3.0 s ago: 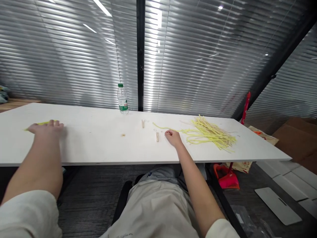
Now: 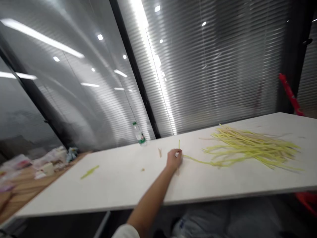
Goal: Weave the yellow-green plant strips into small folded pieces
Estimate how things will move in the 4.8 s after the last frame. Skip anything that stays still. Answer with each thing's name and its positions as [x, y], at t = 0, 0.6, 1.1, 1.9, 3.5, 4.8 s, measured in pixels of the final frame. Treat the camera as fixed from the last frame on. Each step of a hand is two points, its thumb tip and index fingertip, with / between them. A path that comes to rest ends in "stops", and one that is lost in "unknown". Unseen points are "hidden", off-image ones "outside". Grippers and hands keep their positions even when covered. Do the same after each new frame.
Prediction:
yellow-green plant strip: [191, 158] [188, 155] [187, 155] [189, 156] [182, 155] [182, 164]
black-framed glasses: hidden hidden [237, 218] outside outside outside
left hand: [180, 153]/[182, 152] [179, 151]/[181, 150] [179, 150]/[180, 149] [180, 151]/[182, 149] [181, 152]/[179, 144] [181, 151]/[183, 150]

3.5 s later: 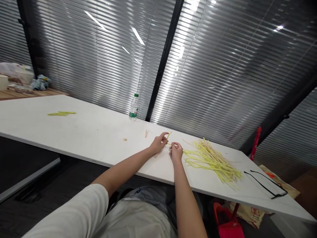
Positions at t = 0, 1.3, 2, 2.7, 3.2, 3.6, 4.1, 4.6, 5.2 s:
yellow-green plant strip: [169, 144] [165, 151] [163, 149] [163, 145] stops
left hand: [168, 142]/[169, 134] [167, 141]/[169, 141] [166, 137]/[165, 135] [163, 134]/[162, 134] [161, 133]/[160, 133] [162, 133]/[161, 133] [163, 133]/[163, 134] [161, 133]/[160, 132] [160, 132]/[160, 133]

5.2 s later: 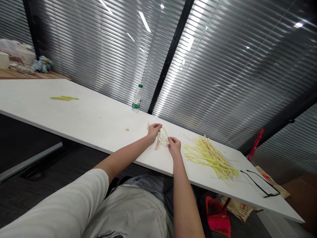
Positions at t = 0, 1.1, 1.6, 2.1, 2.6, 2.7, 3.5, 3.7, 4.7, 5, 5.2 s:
yellow-green plant strip: [162, 138] [162, 135] [162, 133] [162, 133] [162, 132] [162, 132] [162, 133] [164, 134] [169, 138] [167, 137] [166, 138]
left hand: [162, 125]/[162, 126] [161, 124]/[160, 125] [161, 123]/[160, 124] [160, 122]/[159, 124] [159, 121]/[158, 123] [159, 121]/[158, 123] [159, 122]/[158, 124] [160, 123]/[159, 125] [169, 130]/[166, 132] stops
right hand: [169, 137]/[168, 138] [162, 141]/[165, 136] [165, 139]/[164, 136] [165, 139]/[164, 137] [165, 139]/[164, 138] [165, 139]/[164, 138] [167, 138]/[167, 138] [170, 137]/[170, 136] [175, 136]/[172, 134] unknown

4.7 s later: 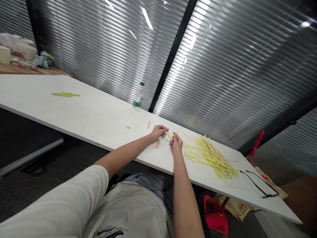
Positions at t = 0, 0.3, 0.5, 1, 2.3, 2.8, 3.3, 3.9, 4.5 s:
yellow-green plant strip: [170, 136] [168, 136] [166, 136] [166, 136] [166, 133] [166, 133] [163, 133] [161, 140] hidden
left hand: [170, 129]/[167, 130] [169, 129]/[167, 130] [169, 130]/[167, 130] [169, 131]/[169, 131] [168, 128]/[166, 129] [167, 127]/[166, 128] [164, 127]/[164, 128] [164, 134]/[160, 133] [169, 144]/[169, 139]

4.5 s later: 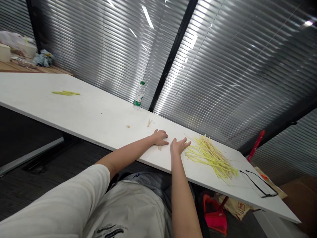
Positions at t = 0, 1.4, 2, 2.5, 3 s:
left hand: [169, 143]/[169, 138] [202, 159]/[204, 144] [206, 170]/[203, 152] [200, 158]/[199, 158] [200, 150]/[201, 149]
right hand: [176, 139]/[186, 138] [171, 139]/[168, 138] stops

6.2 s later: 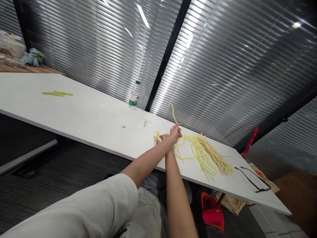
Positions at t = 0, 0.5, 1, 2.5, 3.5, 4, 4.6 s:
yellow-green plant strip: [177, 128] [175, 126] [176, 136] hidden [166, 133] stops
left hand: [178, 128]/[178, 127] [175, 124]/[174, 124] [181, 136]/[179, 137] unknown
right hand: [158, 137]/[161, 134] [165, 137]/[164, 135] [183, 137]/[181, 135] unknown

